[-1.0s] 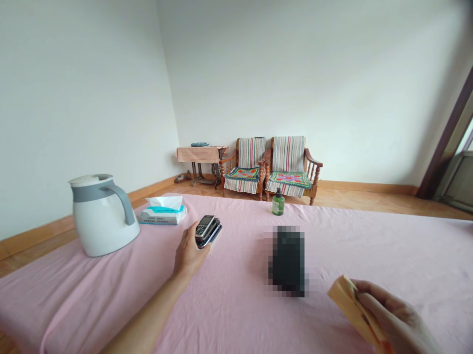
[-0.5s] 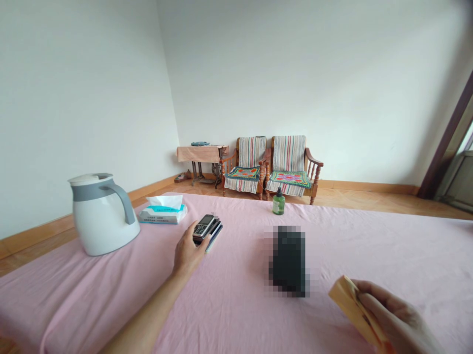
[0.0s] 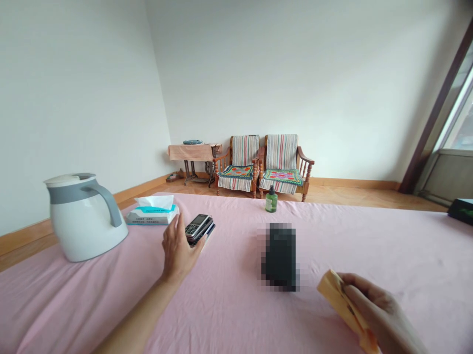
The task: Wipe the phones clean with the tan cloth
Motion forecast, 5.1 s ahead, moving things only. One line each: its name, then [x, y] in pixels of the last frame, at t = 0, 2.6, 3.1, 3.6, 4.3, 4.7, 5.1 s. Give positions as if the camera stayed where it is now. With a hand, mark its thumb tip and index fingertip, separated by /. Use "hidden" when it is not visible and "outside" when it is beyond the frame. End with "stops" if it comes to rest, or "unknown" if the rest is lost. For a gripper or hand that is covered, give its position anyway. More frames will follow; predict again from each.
tan cloth: [343, 304] hidden [290, 269] stops
black smartphone: [280, 254] [273, 257] [233, 245] [222, 250] [220, 246] stops
left hand: [202, 233]/[185, 213] [262, 255]/[258, 263] [224, 246]/[222, 251] [214, 255]/[211, 255] [219, 266]/[213, 250] [270, 259]/[267, 257] [271, 261]/[265, 261]

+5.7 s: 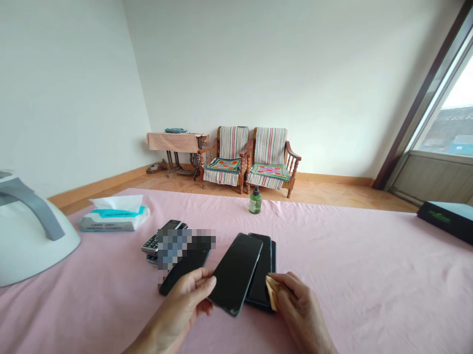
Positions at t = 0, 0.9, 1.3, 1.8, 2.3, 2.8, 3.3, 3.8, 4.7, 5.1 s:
tan cloth: [271, 291] [272, 294] [271, 293] [280, 293] [275, 288] [275, 292] [274, 292] [273, 292] [277, 292] [277, 292]
black smartphone: [236, 272] [182, 270] [187, 263] [187, 263] [187, 263] hidden hidden hidden hidden hidden
black smartphone: [261, 267] [261, 267] [261, 267] [261, 267] [258, 273] [193, 270] [181, 262] stops
left hand: [222, 278]/[222, 279] [170, 304]/[167, 269] [168, 291]/[173, 264] [246, 293]/[241, 265] [253, 279]/[247, 286] [186, 274]/[186, 272] [170, 290]/[168, 260] [174, 288]/[180, 260] [259, 281]/[258, 268] [257, 281]/[255, 281]

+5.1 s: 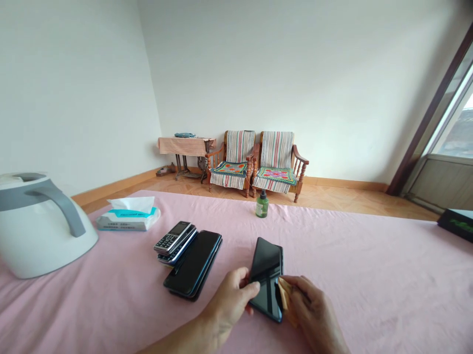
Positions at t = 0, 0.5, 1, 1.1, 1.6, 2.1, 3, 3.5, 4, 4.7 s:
tan cloth: [285, 296] [283, 297] [284, 297] [283, 297] [289, 301] [290, 302] [281, 309] [297, 298] [307, 269] [294, 292]
black smartphone: [266, 277] [199, 268] [192, 258] stops
black smartphone: hidden [267, 273] [267, 273] [267, 273] [267, 273] [267, 273] [252, 270] [266, 273] [274, 284] [266, 285]
left hand: [265, 284]/[262, 284] [189, 266]/[189, 268] [168, 272]/[167, 264] [167, 273]/[161, 262] [250, 289]/[248, 278] [253, 275]/[253, 273] [242, 268]/[242, 275] [252, 285]/[256, 284] [257, 298]/[267, 293] [256, 296]/[254, 310]
right hand: [289, 289]/[278, 288] [287, 290]/[276, 290] [287, 290]/[276, 289] [287, 292]/[275, 289] [290, 288]/[282, 285] [291, 281]/[282, 283] [282, 286]/[274, 288] [297, 270]/[289, 272] [317, 267]/[308, 256] [287, 278]/[277, 267]

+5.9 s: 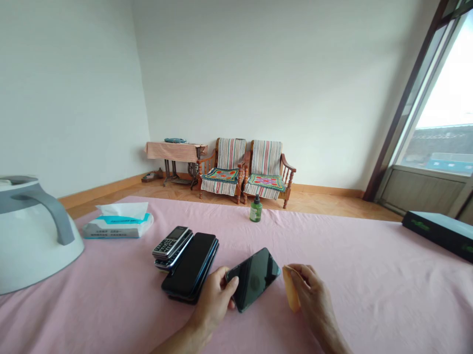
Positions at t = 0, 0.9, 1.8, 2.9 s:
tan cloth: [290, 289] [284, 286] [265, 299] [267, 301]
black smartphone: [252, 278] [243, 256] stops
left hand: [244, 275]/[237, 286] [236, 299]/[234, 285] [264, 275]/[259, 283] [266, 278]/[272, 284]
right hand: [290, 269]/[285, 271] [281, 269]/[281, 281] [273, 285]/[271, 292] [294, 280]/[282, 273]

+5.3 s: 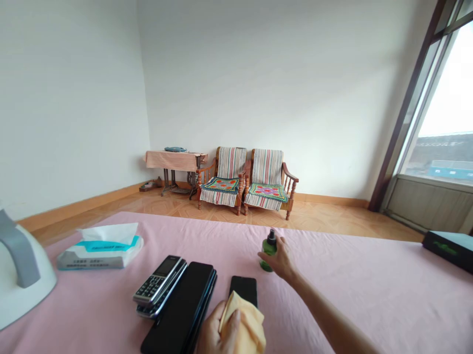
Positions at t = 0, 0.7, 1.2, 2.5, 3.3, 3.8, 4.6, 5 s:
tan cloth: hidden [248, 333] [275, 336] [280, 314] [275, 311] [268, 309] [257, 295] [250, 290]
green spray bottle: [269, 252] [331, 350] outside [335, 348] outside outside stops
right hand: [261, 250]/[269, 243] [317, 338]/[326, 289] [312, 333]/[326, 298] [309, 333]/[312, 301] [308, 342]/[306, 311] [310, 337]/[313, 307] stops

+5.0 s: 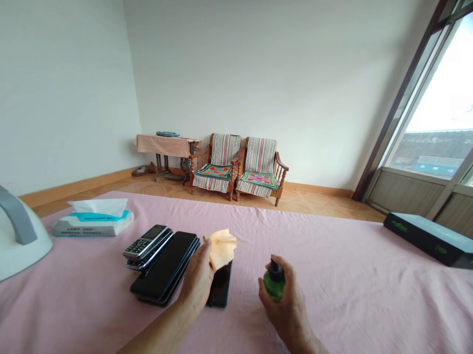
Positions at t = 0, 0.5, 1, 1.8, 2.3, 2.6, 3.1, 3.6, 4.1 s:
tan cloth: [221, 249] [226, 254] [227, 263] [225, 266] [225, 265] [226, 266] [240, 283] [250, 281] [247, 288]
green spray bottle: [274, 281] [275, 282] [278, 286] [258, 223] stops
left hand: [216, 238]/[221, 238] [219, 241]/[226, 242] [220, 247]/[229, 249] [219, 256]/[220, 257] [219, 252]/[223, 254] [222, 254]/[224, 254] [229, 260]/[240, 262] [240, 268]/[243, 275] [240, 268]/[241, 277]
right hand: [265, 281]/[273, 260] [266, 279]/[276, 257] [271, 276]/[286, 250] [257, 214]/[259, 210] unknown

